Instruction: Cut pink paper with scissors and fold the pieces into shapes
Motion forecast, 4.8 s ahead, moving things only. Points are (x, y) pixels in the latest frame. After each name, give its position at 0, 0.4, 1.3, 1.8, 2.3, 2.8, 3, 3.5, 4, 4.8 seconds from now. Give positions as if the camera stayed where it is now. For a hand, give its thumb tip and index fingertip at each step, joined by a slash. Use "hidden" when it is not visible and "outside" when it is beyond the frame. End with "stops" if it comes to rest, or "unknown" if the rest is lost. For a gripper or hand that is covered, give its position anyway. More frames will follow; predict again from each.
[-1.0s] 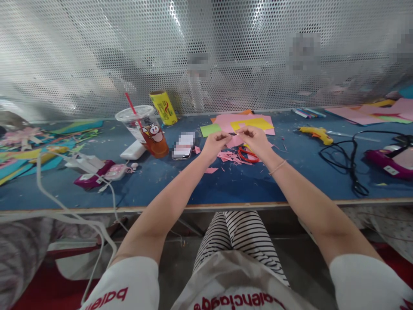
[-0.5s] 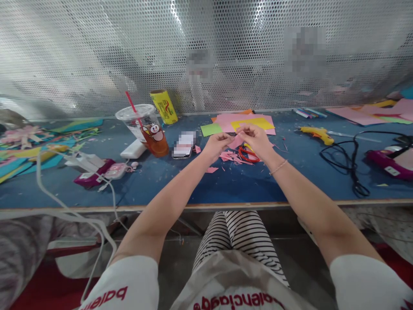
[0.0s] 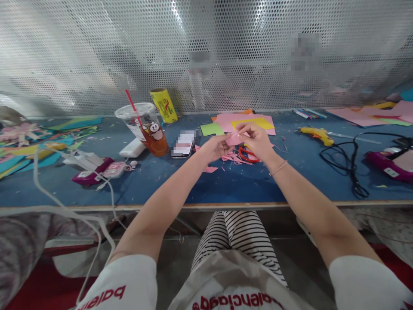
right hand: (239, 136)/(241, 135) (239, 136)/(237, 136) (242, 139)/(230, 138) (239, 141)/(230, 137) (239, 139)/(232, 136) (240, 139)/(237, 138) (241, 139)/(239, 137) (240, 137)/(238, 134) (239, 135)/(239, 128) (239, 138)/(238, 134)

